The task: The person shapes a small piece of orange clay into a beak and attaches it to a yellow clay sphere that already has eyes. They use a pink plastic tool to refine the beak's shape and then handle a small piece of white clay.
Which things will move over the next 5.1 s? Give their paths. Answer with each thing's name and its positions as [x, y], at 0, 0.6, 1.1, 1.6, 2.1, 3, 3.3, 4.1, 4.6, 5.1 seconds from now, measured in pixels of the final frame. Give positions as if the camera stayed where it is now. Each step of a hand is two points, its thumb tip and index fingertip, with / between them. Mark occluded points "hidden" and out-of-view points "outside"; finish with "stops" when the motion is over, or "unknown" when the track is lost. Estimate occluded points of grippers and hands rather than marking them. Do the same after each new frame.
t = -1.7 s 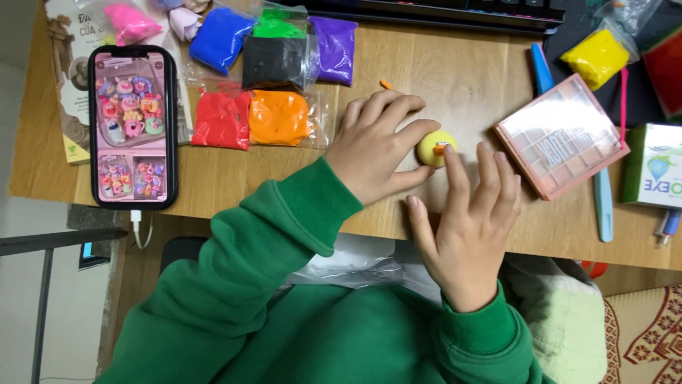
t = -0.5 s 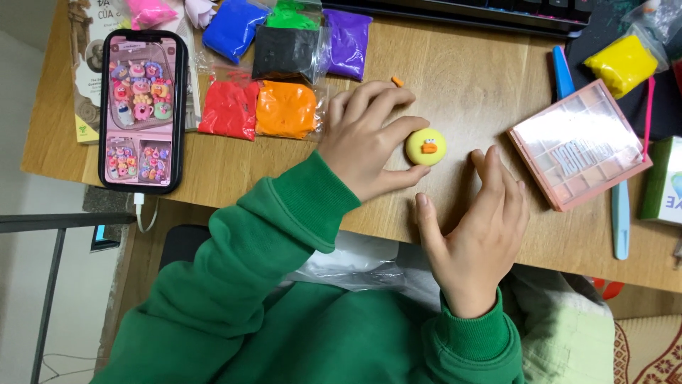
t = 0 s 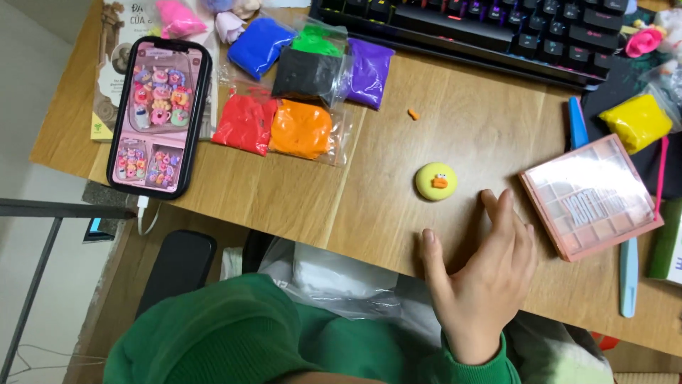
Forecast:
small orange clay piece: [413, 114] [414, 110] [415, 107] hidden hidden [582, 257] [578, 145] [477, 105] hidden hidden
left hand: [491, 281]/[470, 196] [458, 130]/[467, 109] [412, 106]/[417, 97] [424, 91]/[412, 94] [456, 277]/[425, 283] [500, 182]/[483, 174] [422, 123]/[406, 122] [475, 102]/[488, 84] [465, 100]/[497, 84] [446, 109]/[456, 102]
right hand: [431, 230]/[508, 195] [492, 232]/[551, 178] [506, 150]/[498, 135] [539, 161]/[528, 152] [437, 285]/[448, 268] [574, 253]/[582, 250] [565, 146]/[610, 104] [489, 101]/[465, 107] [480, 104]/[487, 110] [457, 115]/[459, 109]

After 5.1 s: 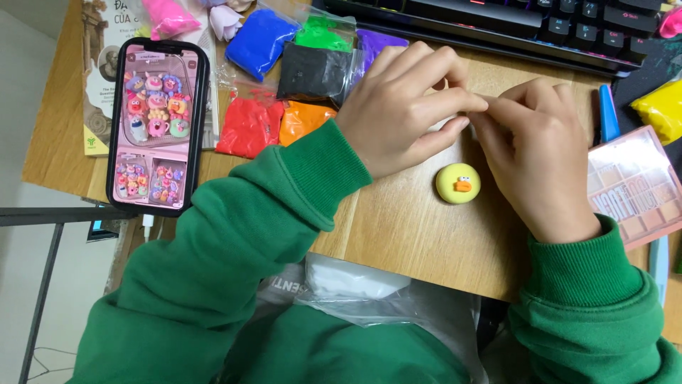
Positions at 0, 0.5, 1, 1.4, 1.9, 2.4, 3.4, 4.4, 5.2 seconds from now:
small bag of light blue clay: outside outside outside outside outside outside [513, 124] [491, 108] [447, 259]
left hand: [467, 114]/[478, 106] [463, 116]/[472, 108] [447, 111]/[454, 111] [272, 48]/[262, 19] [266, 49]/[258, 25] outside [507, 126]/[497, 118] [497, 125]/[507, 32] [470, 334]/[457, 316]
right hand: [474, 113]/[476, 107] [474, 115]/[471, 105] [470, 118]/[471, 111] [483, 117]/[483, 117] [492, 126]/[485, 124] [489, 132]/[482, 132] [506, 143]/[497, 131] [541, 132]/[538, 141] [477, 309]/[483, 309]

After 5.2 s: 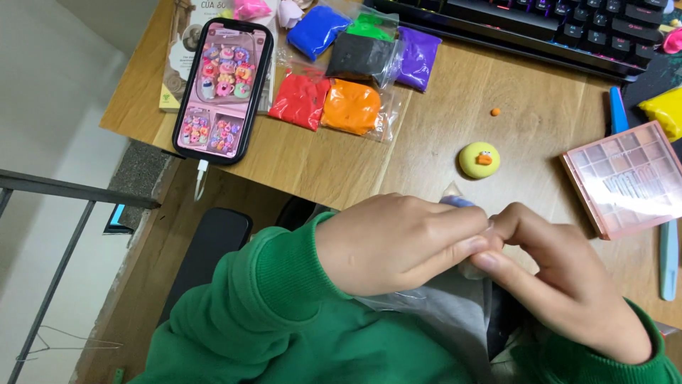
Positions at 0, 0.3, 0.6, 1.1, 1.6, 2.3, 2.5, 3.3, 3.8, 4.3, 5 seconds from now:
small bag of light blue clay: [459, 206] [482, 253] [484, 246] [447, 222] [448, 203] [473, 204] [469, 209] [457, 209] [448, 228] [446, 213] [449, 225]
left hand: [477, 250]/[466, 247] [482, 248]/[456, 250] [500, 286]/[445, 267] [479, 240]/[486, 196] [460, 218]/[495, 185] [449, 206]/[467, 172] [446, 211]/[457, 182] [442, 205]/[433, 174] [433, 230]/[444, 182] [452, 229]/[447, 199] [463, 201]/[460, 203]
right hand: [484, 256]/[490, 262] [493, 252]/[498, 275] [489, 256]/[492, 286] [482, 225]/[503, 230] [456, 216]/[451, 223] [487, 222]/[480, 231] [480, 228]/[472, 227] [468, 229]/[468, 225] [465, 241]/[469, 232] [477, 234]/[463, 215] [475, 221]/[476, 223]

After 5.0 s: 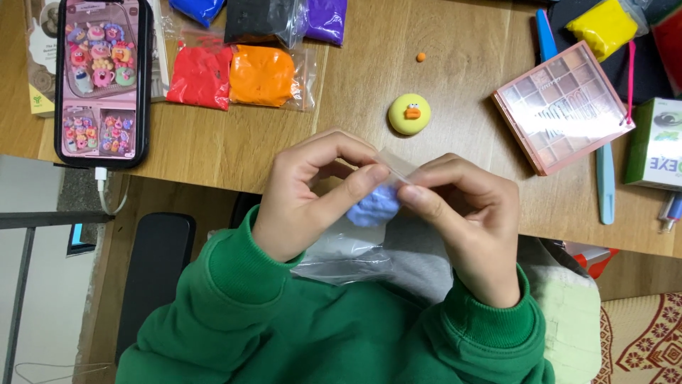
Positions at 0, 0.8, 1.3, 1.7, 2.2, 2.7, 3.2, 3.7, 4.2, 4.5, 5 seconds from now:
small bag of light blue clay: [375, 199] [349, 154] hidden hidden hidden hidden hidden hidden hidden hidden hidden
large zip bag of white clay: [343, 254] [343, 254] [343, 254] [343, 254] [343, 254] [330, 302] outside outside outside outside outside
left hand: [381, 172]/[381, 174] [348, 132]/[350, 133] unknown
right hand: [403, 190]/[405, 191] [367, 135]/[373, 134] [464, 158]/[438, 163] [439, 226]/[412, 231] [371, 282]/[390, 252] [348, 314]/[354, 313] outside outside outside outside [348, 306]/[372, 296]

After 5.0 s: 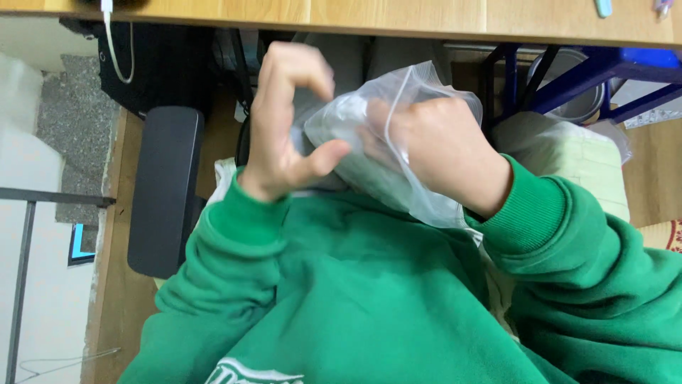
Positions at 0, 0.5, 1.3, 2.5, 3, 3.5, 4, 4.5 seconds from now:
large zip bag of white clay: [386, 144] [383, 124] [354, 78] [386, 62] outside outside outside outside
left hand: [349, 151]/[336, 106] [387, 164]/[373, 73] [345, 137]/[296, 57] [371, 110]/[332, 36] outside outside outside outside
right hand: [363, 133]/[387, 121] [375, 128]/[396, 124] outside outside [450, 7]/[453, 6] outside outside outside

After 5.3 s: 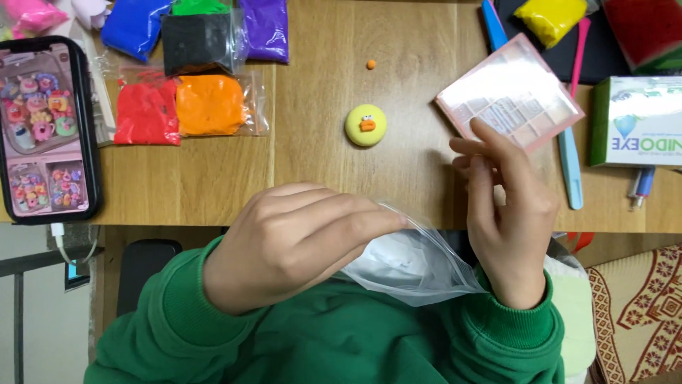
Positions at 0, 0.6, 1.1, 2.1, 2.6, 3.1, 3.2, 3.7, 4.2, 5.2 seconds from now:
large zip bag of white clay: [403, 262] [402, 260] [401, 259] [397, 270] [395, 281] [398, 269] [398, 269] [389, 267] [391, 265] [340, 273]
small white clay piece: hidden hidden [465, 153] [447, 163] stops
small white clay piece: hidden hidden hidden hidden hidden [517, 176] [504, 186] [467, 226] [425, 183] hidden
left hand: [374, 224]/[400, 219] [371, 233]/[384, 228] [368, 230]/[382, 217] [377, 219]/[403, 200] [385, 249]/[406, 235] [374, 251]/[390, 255] [370, 256]/[386, 261] [376, 278]/[379, 271] [374, 286]/[391, 278] [319, 315]/[294, 302]
right hand: [483, 158]/[476, 126] [448, 155]/[469, 155] [468, 156]/[471, 135] [389, 220]/[401, 222] [404, 227]/[401, 230] [520, 187]/[509, 163] [498, 197]/[494, 174] [486, 194]/[465, 232] [395, 179]/[417, 177] [310, 180]/[300, 169]

